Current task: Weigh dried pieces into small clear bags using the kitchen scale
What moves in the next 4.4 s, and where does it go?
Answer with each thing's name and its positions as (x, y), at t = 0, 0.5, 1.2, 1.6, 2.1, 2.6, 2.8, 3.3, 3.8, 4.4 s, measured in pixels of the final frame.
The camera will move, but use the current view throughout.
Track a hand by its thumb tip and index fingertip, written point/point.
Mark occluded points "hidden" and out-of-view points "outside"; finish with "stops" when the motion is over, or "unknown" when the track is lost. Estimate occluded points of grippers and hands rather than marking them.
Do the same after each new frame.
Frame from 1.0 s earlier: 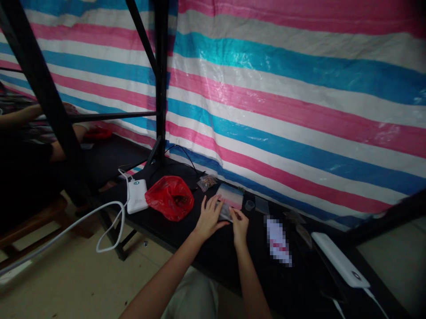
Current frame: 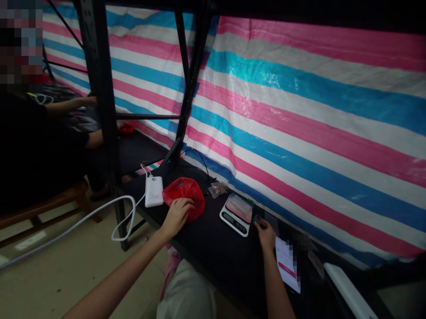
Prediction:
red plastic bag of dried pieces: (185, 195) (183, 198) (182, 203) (183, 208) (180, 208) (184, 208) (183, 209) (184, 209) (186, 209) (180, 208)
small clear plastic cup: (258, 221) (199, 208) (196, 187) (193, 203) (194, 207) (195, 210) (194, 211) (193, 211) (195, 209) (252, 216)
left hand: (188, 211)/(194, 211) (181, 211)/(184, 203) (182, 230)/(187, 229) (182, 230)/(188, 225) (178, 193)/(173, 176) (180, 194)/(181, 196) (179, 191)/(181, 193) (179, 190)/(181, 191) (180, 191)/(184, 189) (204, 194)/(207, 186)
right hand: (255, 221)/(260, 221) (196, 211)/(198, 203) (197, 188)/(195, 187) (193, 207)/(193, 200) (199, 207)/(196, 204) (195, 215)/(197, 208) (194, 217)/(194, 208) (192, 216)/(195, 208) (195, 213)/(193, 208) (248, 216)/(256, 211)

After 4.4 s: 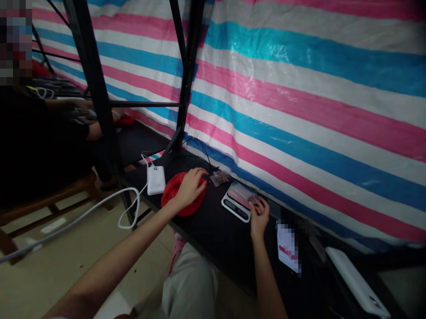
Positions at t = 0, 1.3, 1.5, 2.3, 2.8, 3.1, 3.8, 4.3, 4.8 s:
small clear zip bag: (241, 193) (249, 188) (249, 187) (243, 196) stops
small clear plastic cup: (256, 203) (258, 187) (258, 186) (199, 196) (193, 199) (187, 197) (185, 201) (187, 197) (190, 193)
left hand: (206, 182)/(209, 174) (256, 196)/(255, 191) (257, 195)/(254, 188) (182, 213)/(183, 209) (184, 225)/(188, 223) (172, 217)/(169, 205) (170, 210)/(173, 203) (173, 195)/(172, 190) (162, 196)/(160, 188)
right hand: (251, 203)/(259, 198) (263, 191)/(256, 183) (265, 190)/(256, 180) (203, 201)/(198, 192) (197, 199)/(191, 195) (193, 200)/(186, 195) (189, 204)/(183, 199) (189, 204)/(182, 196) (190, 197)/(192, 189)

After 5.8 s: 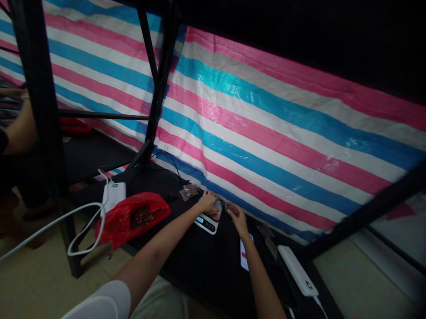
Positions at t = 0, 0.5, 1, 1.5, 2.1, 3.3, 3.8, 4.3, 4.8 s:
red plastic bag of dried pieces: (134, 218) (134, 218) (134, 218) (134, 218) (134, 220) (144, 224) stops
small clear zip bag: (215, 206) (219, 200) (218, 197) (214, 206) (207, 208) stops
small clear plastic cup: (230, 208) (230, 199) (225, 196) (222, 203) (150, 218) (157, 221) (160, 218) (157, 216) (156, 216)
left hand: (220, 212)/(219, 201) (223, 205)/(223, 198) (223, 201)/(223, 196) (215, 202)/(216, 191) (151, 205)/(154, 210) (151, 198)/(155, 194) (150, 199)/(151, 201) (151, 196)/(153, 196) (164, 194)/(164, 194)
right hand: (229, 210)/(230, 203) (229, 202)/(228, 194) (228, 197)/(223, 192) (223, 205)/(219, 197) (152, 223)/(148, 214) (157, 223)/(160, 220) (164, 216)/(160, 217) (162, 215)/(159, 215) (157, 219)/(160, 213)

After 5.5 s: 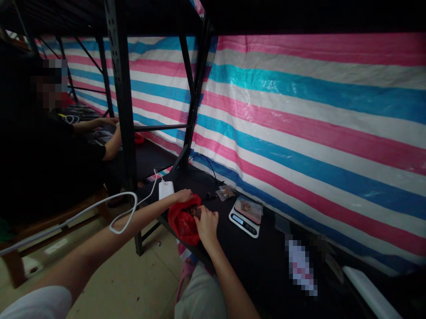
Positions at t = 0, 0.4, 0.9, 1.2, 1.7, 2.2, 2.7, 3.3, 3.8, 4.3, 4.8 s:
red plastic bag of dried pieces: (185, 219) (188, 215) (189, 216) (190, 212) (195, 201) (194, 198) (194, 198) (194, 198) (194, 198) (194, 198) (194, 203)
small clear zip bag: (250, 208) (250, 208) (250, 208) (250, 208) (250, 208) (256, 208) (255, 208) (261, 199) (259, 196) (255, 209) (248, 207)
small clear plastic cup: (196, 212) (196, 209) (196, 211) (199, 208) (236, 206) (267, 218) (277, 218) (272, 199) (268, 195) (276, 205) (232, 203)
left hand: (196, 195)/(192, 200) (198, 189)/(193, 196) (198, 186)/(196, 195) (197, 186)/(197, 188) (195, 177)/(195, 174) (258, 218)/(261, 204) (259, 214)/(260, 203) (266, 206)/(266, 197) (264, 203)/(264, 196) (258, 212)/(261, 203) (202, 196)/(207, 190)
right hand: (197, 216)/(199, 210) (200, 212)/(198, 210) (196, 215)/(198, 208) (200, 212)/(201, 205) (235, 208)/(237, 202) (265, 219)/(267, 212) (275, 219)/(277, 213) (275, 201)/(272, 194) (270, 196)/(264, 192) (281, 208)/(274, 199) (229, 203)/(230, 197)

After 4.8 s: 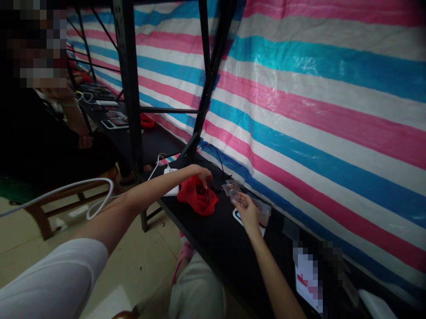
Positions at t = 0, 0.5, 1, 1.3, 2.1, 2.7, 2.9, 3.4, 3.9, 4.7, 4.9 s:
red plastic bag of dried pieces: (198, 194) (193, 189) (194, 193) (193, 194) (194, 193) (195, 193) (198, 194) (201, 195) (203, 195) (210, 191) (210, 191)
small clear plastic cup: (238, 199) (204, 189) (207, 194) (203, 193) (203, 195) (209, 194) (215, 193) (228, 189) (265, 220) (280, 227) (286, 226)
left hand: (207, 188)/(213, 182) (205, 177)/(206, 178) (201, 186)/(201, 182) (204, 180)/(202, 178) unknown
right hand: (235, 199)/(238, 193) (204, 194)/(207, 187) (206, 199)/(209, 193) (203, 198)/(204, 192) (199, 200)/(203, 193) (205, 199)/(209, 192) (212, 196)/(216, 189) (227, 194)/(231, 186) (262, 225)/(266, 217) (278, 224)/(286, 221) (282, 226)/(289, 224)

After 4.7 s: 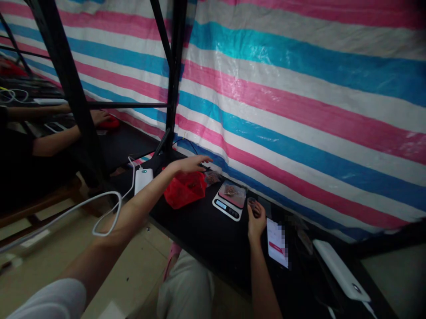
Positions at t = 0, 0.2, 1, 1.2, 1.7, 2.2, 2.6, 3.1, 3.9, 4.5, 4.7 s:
small clear zip bag: (232, 192) (238, 191) (245, 188) (251, 189) (249, 188) (239, 192) (234, 192) stops
small clear plastic cup: (254, 206) (258, 204) (267, 193) (267, 187) (263, 187) (262, 202) (254, 213) (250, 213) (188, 194) (181, 189) (182, 189)
left hand: (207, 172)/(215, 162) (237, 195)/(242, 179) (251, 193)/(254, 185) (254, 194)/(259, 187) (254, 194)/(257, 187) (242, 195)/(245, 187) (224, 188)/(227, 187) (226, 194)/(227, 194) (180, 219)/(188, 214) (169, 189)/(173, 175) (175, 189)/(172, 172)
right hand: (252, 204)/(258, 200) (254, 204)/(261, 201) (264, 196)/(269, 189) (267, 190)/(268, 182) (268, 188)/(260, 181) (260, 203)/(264, 197) (251, 213)/(256, 209) (247, 214)/(252, 209) (188, 199)/(187, 190) (181, 193)/(183, 185) (181, 193)/(183, 186)

